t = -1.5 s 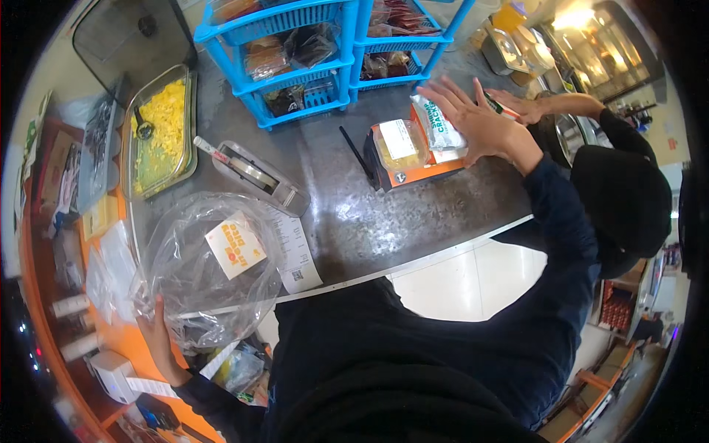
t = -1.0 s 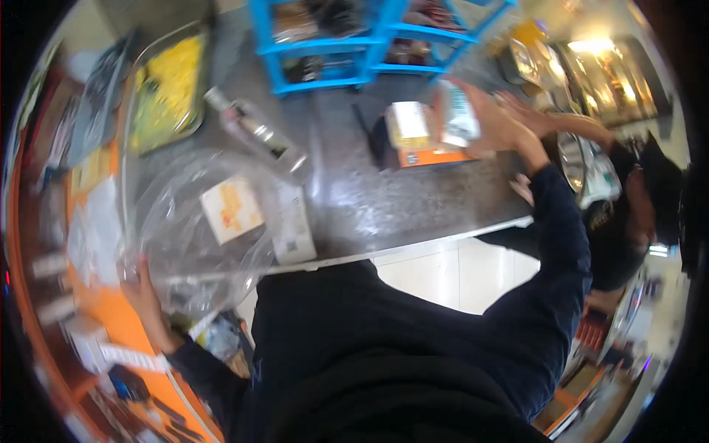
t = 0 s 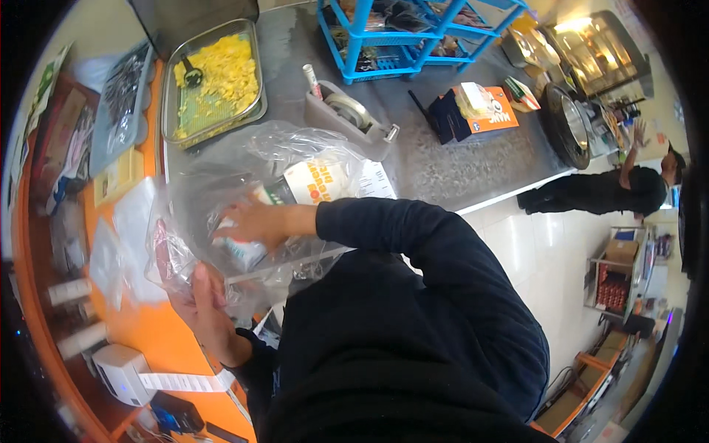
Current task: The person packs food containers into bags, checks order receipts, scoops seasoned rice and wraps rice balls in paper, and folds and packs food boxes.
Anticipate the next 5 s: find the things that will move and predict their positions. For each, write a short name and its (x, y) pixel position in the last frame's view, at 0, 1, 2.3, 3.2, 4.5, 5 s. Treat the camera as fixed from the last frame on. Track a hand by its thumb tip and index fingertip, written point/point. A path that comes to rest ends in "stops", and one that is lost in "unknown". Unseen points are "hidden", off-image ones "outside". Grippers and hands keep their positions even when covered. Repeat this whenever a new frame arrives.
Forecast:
large clear plastic bag: (255, 210) (260, 214) (261, 221) (274, 223) (251, 205) (233, 196)
small white onigiri box with green and orange sides: (269, 199) (294, 204) hidden hidden hidden hidden
white packet with teal lettering: (244, 238) (430, 161) (430, 161) (430, 161) (228, 276) (218, 259)
small clear lidded tub with label: (474, 100) (464, 99) (393, 99) stops
orange Mang Katsu box: (485, 113) (485, 113) (257, 223) (246, 177) stops
orange Mang Katsu box: (443, 120) (443, 120) (443, 120) (436, 116) (265, 193) (265, 193)
left hand: (200, 267)/(170, 239) (207, 243)/(173, 224) (172, 300)/(154, 256) (190, 265)/(168, 233) (147, 291)/(125, 255) (124, 267)/(113, 247)
right hand: (272, 251)/(216, 234) (467, 119)/(446, 82) (308, 244)/(245, 184) (455, 154)/(422, 79) (257, 278)/(200, 253) (220, 276)/(203, 256)

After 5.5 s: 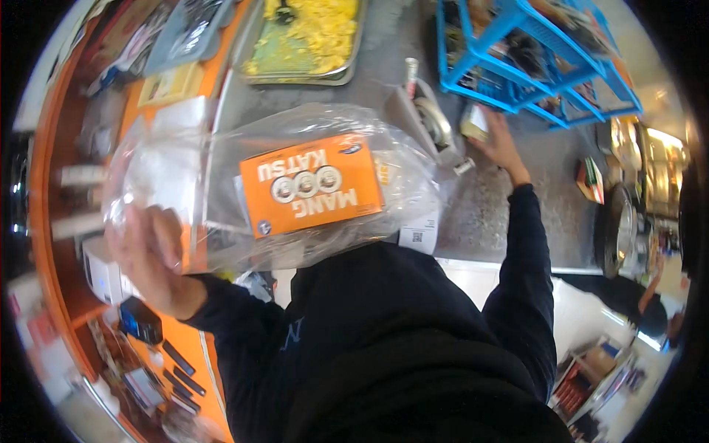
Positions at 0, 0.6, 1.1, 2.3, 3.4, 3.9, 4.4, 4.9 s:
large clear plastic bag: (282, 188) (271, 195) (298, 166) (290, 100) stops
small white onigiri box with orange lettering: (383, 172) (386, 176) (389, 181) (358, 140) stops
white packet with teal lettering: (239, 199) (239, 199) (240, 201) hidden hidden (218, 151) stops
small clear lidded tub with label: (475, 121) (290, 181) (294, 169) (267, 76) stops
orange Mang Katsu box: (310, 185) (310, 185) (316, 180) (285, 103) stops
long order receipt with QR code: (419, 227) (419, 227) (419, 227) (419, 227) (417, 239) (398, 241) (336, 264) (307, 197)
left hand: (126, 212)/(123, 173) (113, 229)/(126, 199) (69, 206)/(78, 193) (78, 252)/(79, 225) (416, 219)/(415, 208) (392, 232)/(389, 208) (332, 259)/(325, 224) (317, 218)/(321, 205)
right hand: (473, 140)/(480, 104) (371, 214)/(347, 140) (489, 31)/(470, 34) (447, 211)/(451, 210) (455, 145)/(452, 156) (462, 170)/(460, 179) (354, 266)/(343, 251) (276, 122)/(278, 106)

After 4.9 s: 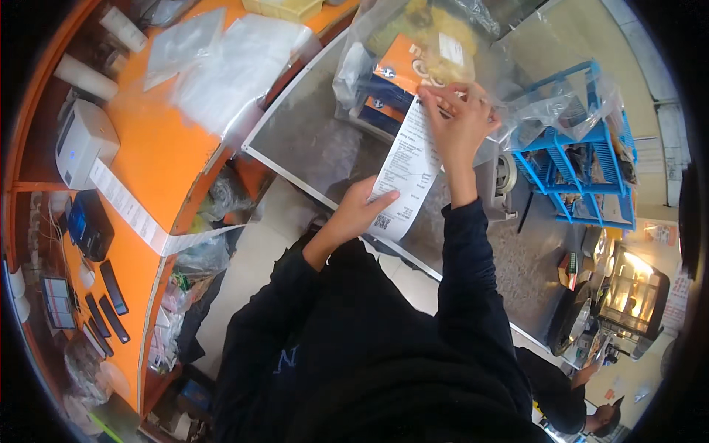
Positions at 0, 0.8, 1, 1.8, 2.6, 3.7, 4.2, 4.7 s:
long order receipt with QR code: (408, 172) (410, 141) stops
strip of printed labels: (150, 227) (150, 227) (144, 208) (136, 211) (123, 218) (127, 207) stops
small white order sticker: hidden hidden (139, 205) (139, 206) (137, 218) (359, 231) (393, 166) (417, 115)
left hand: (396, 196)/(398, 187) (193, 251)/(170, 255) (161, 228)/(148, 228) (145, 224)/(144, 218) (143, 227)/(140, 219) (343, 228)/(340, 221) (364, 164)/(366, 150) (419, 76)/(445, 48)
right hand: (423, 94)/(433, 85) (301, 182)/(300, 162) (224, 250)/(214, 221) (156, 223)/(151, 220) (136, 220)/(130, 218) (370, 236)/(381, 222) (413, 172)/(419, 163) (425, 116)/(432, 104)

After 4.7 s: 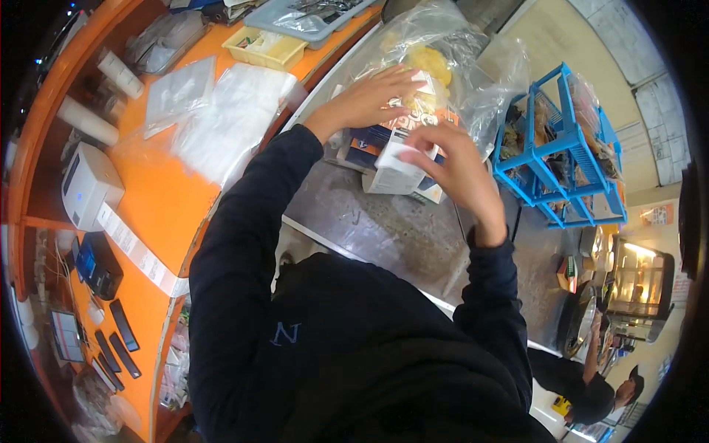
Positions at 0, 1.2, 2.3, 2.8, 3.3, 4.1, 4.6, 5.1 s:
long order receipt with QR code: (397, 168) (397, 168) (384, 202) (384, 202) (384, 202) (382, 201) (381, 200) (374, 207)
small white order sticker: (399, 155) (379, 133) (374, 137) (374, 139) (374, 140) (372, 140) (371, 141) hidden
left hand: (400, 115)/(421, 85) (388, 140)/(408, 74) (386, 144)/(401, 69) (388, 146)/(402, 71) (388, 149)/(404, 75) unknown
right hand: (405, 155)/(411, 143) (410, 170)/(429, 168) (378, 249)/(376, 236) stops

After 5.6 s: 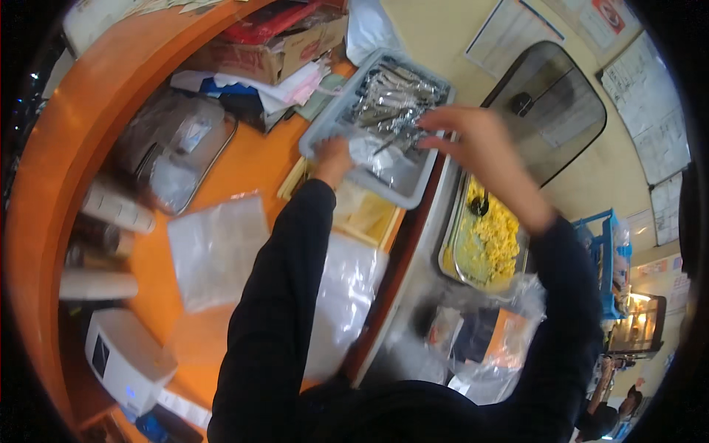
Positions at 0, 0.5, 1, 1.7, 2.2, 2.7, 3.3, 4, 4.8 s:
large clear plastic bag: (490, 332) (490, 332) (490, 332) (490, 332) (506, 324) (518, 322) (519, 346) (492, 314) (492, 314)
thin clear disposable gloves: (374, 155) (358, 127) (353, 139) (583, 147) (609, 232) (553, 282) (553, 328) hidden hidden
left hand: (353, 162)/(345, 138) (356, 142)/(349, 133) (355, 120)/(347, 121) (431, 159)/(429, 137) (534, 317)/(533, 303) (526, 349)/(527, 339) (514, 396)/(509, 390) outside outside
right hand: (431, 156)/(432, 135) (380, 103)/(380, 101) (360, 124)/(361, 108) (624, 121)/(611, 109) (620, 268)/(625, 247) (578, 280)/(576, 278) (483, 296)/(476, 288) outside (256, 363)/(253, 358)

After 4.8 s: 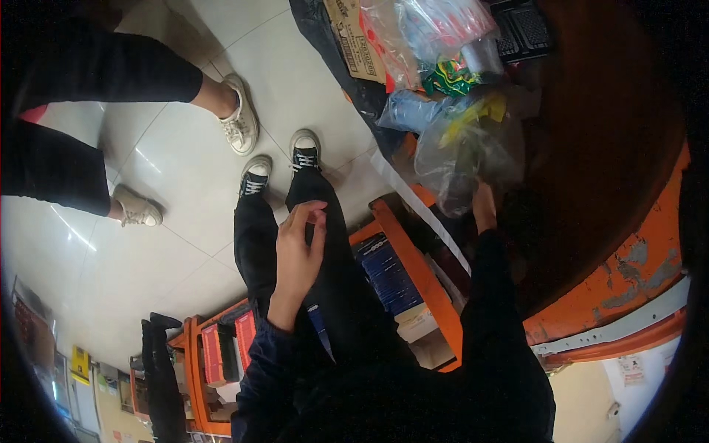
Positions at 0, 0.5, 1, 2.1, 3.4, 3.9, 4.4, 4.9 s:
yellow disposable glove packet: (471, 116) (466, 114) (463, 217) hidden outside outside (545, 414) (567, 332)
folded white stack of plastic gloves: hidden hidden hidden hidden outside (514, 428) (539, 395) (537, 405)
left hand: (317, 220)/(318, 209) (339, 231)/(342, 219) (365, 302)/(345, 271) unknown
right hand: (471, 179)/(472, 173) (464, 113)/(468, 104) (464, 206)/(470, 190) unknown

